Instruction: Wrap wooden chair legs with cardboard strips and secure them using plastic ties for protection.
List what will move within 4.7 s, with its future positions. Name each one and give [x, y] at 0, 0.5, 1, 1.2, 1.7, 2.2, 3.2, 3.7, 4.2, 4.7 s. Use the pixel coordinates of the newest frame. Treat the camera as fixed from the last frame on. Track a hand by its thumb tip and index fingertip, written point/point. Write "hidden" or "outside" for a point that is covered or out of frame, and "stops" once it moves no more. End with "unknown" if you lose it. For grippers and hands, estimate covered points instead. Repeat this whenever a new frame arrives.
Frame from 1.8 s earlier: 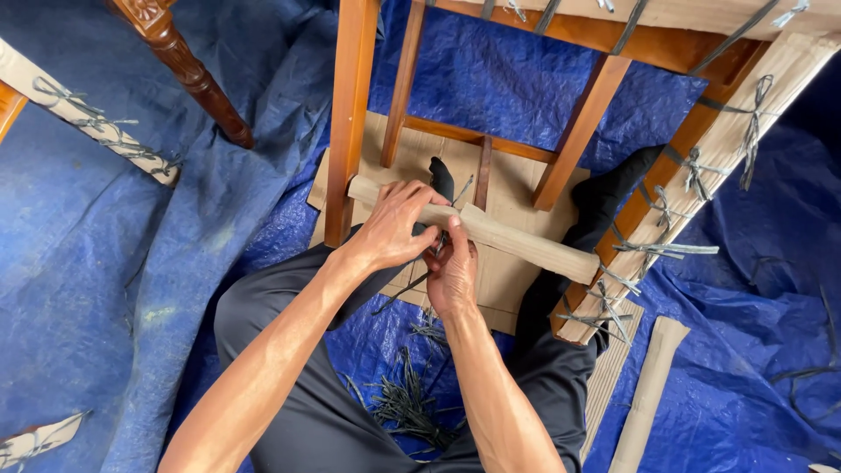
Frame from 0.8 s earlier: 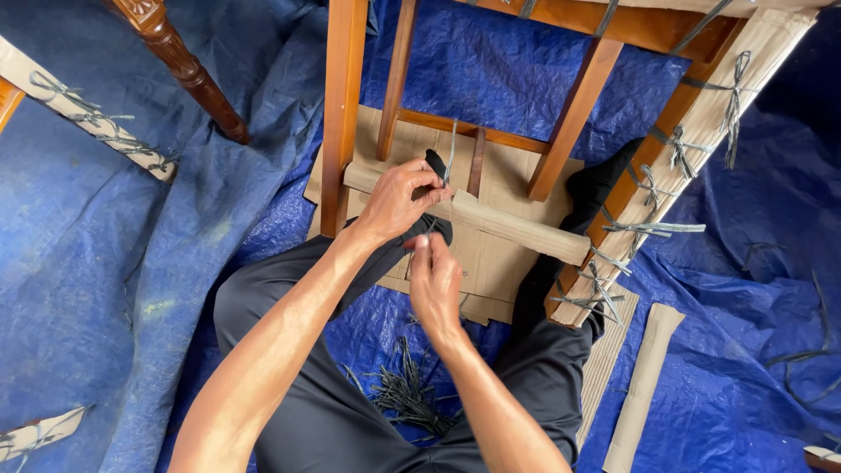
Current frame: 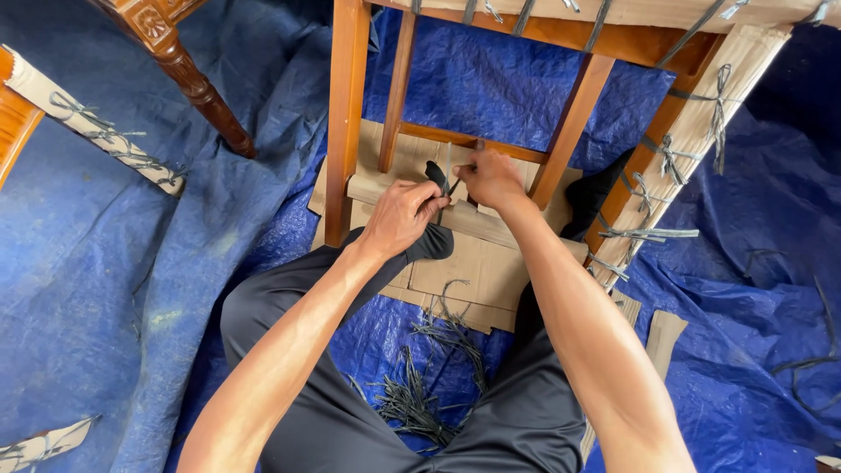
grey plastic tie: [447, 197] [437, 207] [436, 214] [439, 210] [432, 216] [423, 215] [440, 207] [441, 211] [440, 216] [443, 196]
left hand: [446, 202]/[436, 204] [441, 195]/[433, 202] [445, 200]/[429, 209] [445, 223]/[437, 220] [424, 222]/[426, 222] [421, 223]/[423, 222] [412, 229]/[412, 225] [438, 209]/[448, 219] [421, 241]/[420, 267] [443, 181]/[433, 195]
right hand: [458, 167]/[467, 172] [430, 248]/[439, 229] [431, 241]/[421, 251] [421, 262]/[420, 262] [414, 280]/[413, 275] [433, 218]/[432, 212] [443, 189]/[444, 191] [443, 189]/[443, 192] [444, 187]/[445, 187] [438, 203]/[436, 203]

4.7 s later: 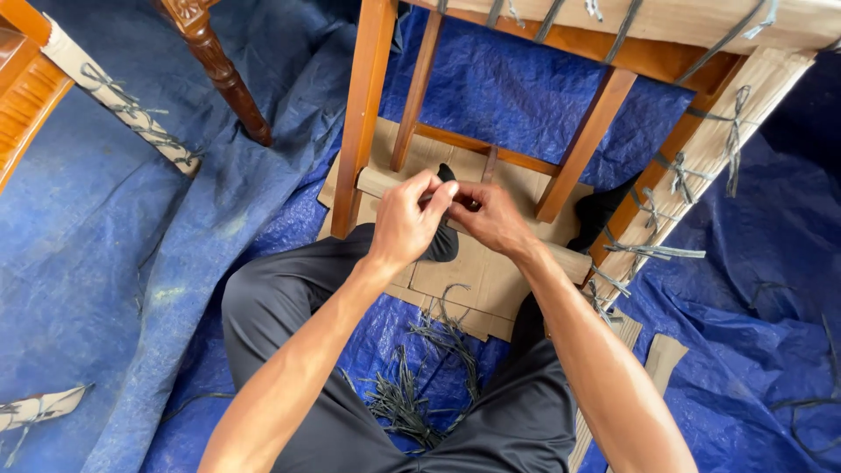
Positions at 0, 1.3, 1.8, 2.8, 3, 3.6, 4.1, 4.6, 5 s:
left hand: [452, 181]/[441, 195] [440, 209]/[435, 217] [433, 208]/[439, 218] [431, 228]/[432, 235] [438, 211]/[431, 211] [451, 197]/[432, 203] [444, 202]/[444, 181] stops
right hand: [445, 204]/[443, 203] [452, 206]/[451, 195] [463, 198]/[463, 188] [459, 193]/[460, 194] [455, 189]/[452, 194] [451, 191]/[448, 205] [450, 193]/[451, 209] [447, 207]/[453, 205] [447, 205]/[453, 194]

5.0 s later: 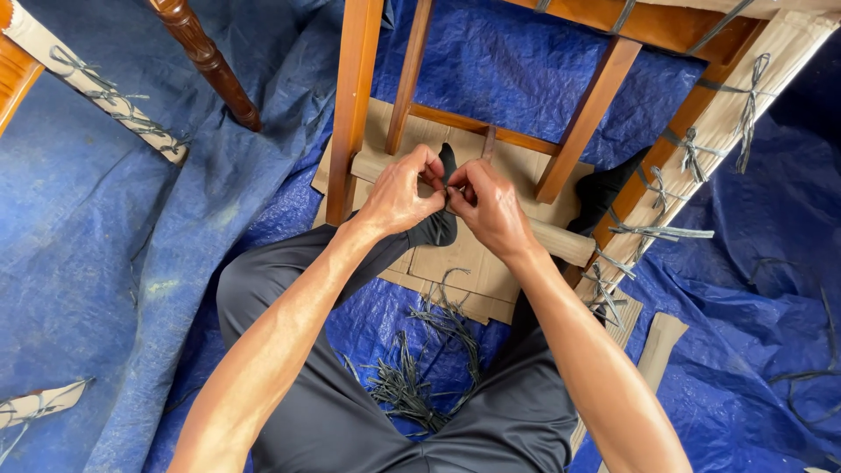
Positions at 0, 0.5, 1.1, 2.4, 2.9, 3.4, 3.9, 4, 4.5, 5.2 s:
left hand: [442, 195]/[437, 174] [440, 185]/[446, 181] [438, 197]/[436, 192] [436, 212]/[431, 205] [411, 234]/[411, 213] [415, 315]/[415, 306] [408, 324]/[406, 323] [409, 326]/[407, 323] [430, 297]/[430, 296] [429, 293]/[437, 290]
right hand: [447, 197]/[454, 185] [453, 199]/[458, 188] [461, 178]/[468, 177] [476, 165]/[481, 170] [504, 216]/[512, 201] [488, 313]/[491, 310] [450, 351]/[472, 330] [442, 342]/[454, 335] [449, 318]/[446, 321] [452, 314]/[441, 326]

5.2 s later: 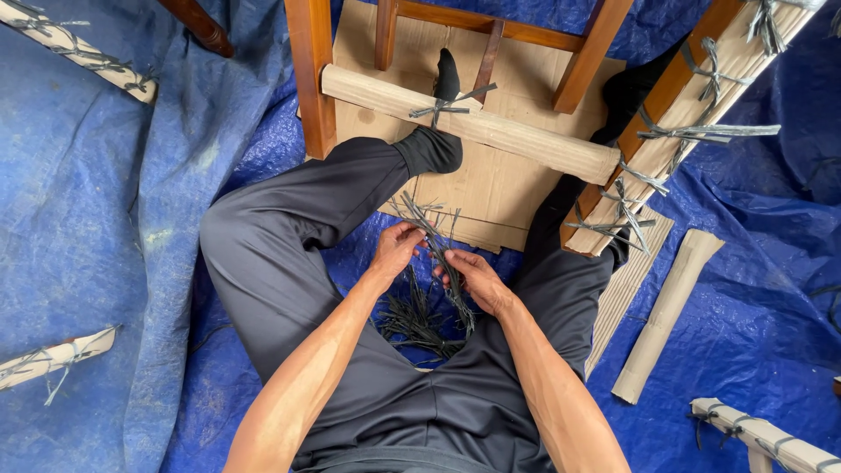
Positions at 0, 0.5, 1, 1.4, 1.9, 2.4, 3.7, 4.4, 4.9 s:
grey plastic tie: hidden hidden hidden hidden [411, 216] [362, 207] [396, 152] [375, 111] [403, 77]
small bunch of grey plastic ties: [442, 260] [444, 250] [447, 250] [442, 244] [446, 244] [435, 258] [378, 256] stops
left hand: [424, 230]/[432, 226] [433, 240]/[437, 231] [431, 237]/[434, 234] [427, 232]/[431, 233] [396, 204]/[403, 210] [340, 194]/[352, 199] [408, 92]/[400, 98] [380, 95]/[377, 88] [376, 102]/[376, 99]
right hand: [447, 252]/[437, 264] [446, 254]/[439, 257] [445, 253]/[439, 254] [442, 255]/[434, 259] [450, 248]/[446, 265] [450, 258]/[468, 234] [401, 131]/[397, 129] [377, 114]/[381, 123] [429, 38]/[430, 41]

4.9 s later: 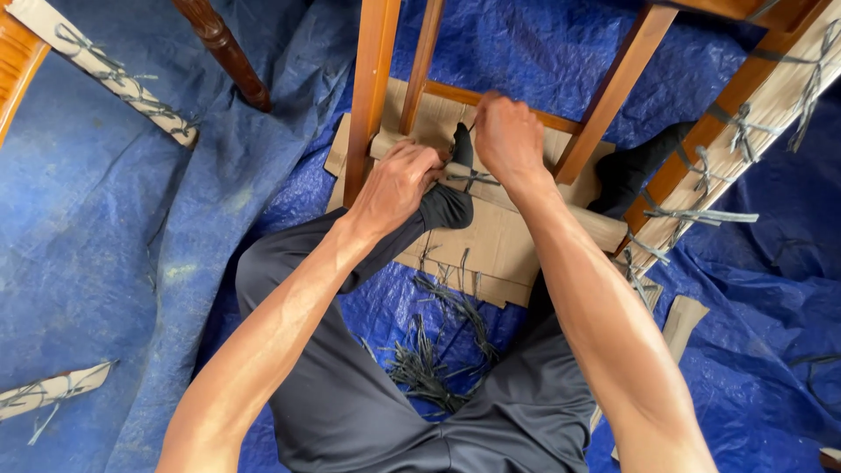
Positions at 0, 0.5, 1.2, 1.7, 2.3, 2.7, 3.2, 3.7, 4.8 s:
grey plastic tie: [453, 150] [455, 149] [442, 158] [438, 165] [436, 179] [430, 174] [432, 174] [438, 178] [431, 176]
left hand: [431, 168]/[432, 167] [439, 177]/[444, 164] [440, 169]/[436, 170] [443, 167]/[435, 171] [423, 195]/[413, 203] [423, 172]/[415, 184] [421, 173]/[419, 178] [439, 196]/[444, 200] [421, 176]/[423, 151]
right hand: [477, 121]/[477, 123] [481, 110]/[480, 112] [506, 119]/[504, 118] [436, 196]/[428, 200] [403, 239]/[401, 233] [450, 196]/[452, 190] [439, 173]/[441, 163] [437, 167]/[445, 168] [435, 168]/[433, 172]

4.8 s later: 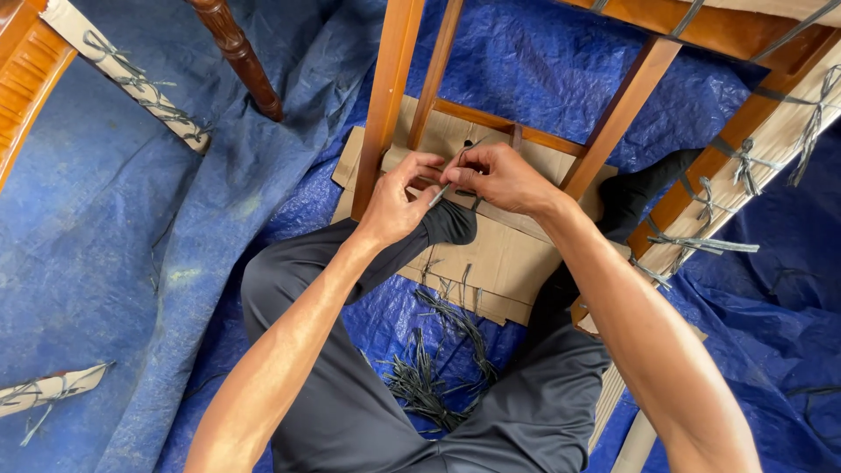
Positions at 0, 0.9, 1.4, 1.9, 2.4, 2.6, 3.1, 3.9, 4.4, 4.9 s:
left hand: [436, 182]/[439, 158] [434, 189]/[429, 191] [429, 199]/[425, 197] [443, 157]/[437, 158] [443, 185]/[440, 151] [448, 182]/[440, 154] [441, 170]/[445, 157] [441, 171]/[447, 166] [437, 165]/[429, 161] [425, 171]/[427, 162]
right hand: [450, 175]/[447, 180] [474, 163]/[477, 159] [457, 148]/[459, 154] [450, 175]/[446, 173] [448, 175]/[455, 180] [447, 180]/[453, 177] [455, 177]/[462, 169] [454, 175]/[463, 168] [458, 187]/[468, 183] [478, 227]/[484, 217]

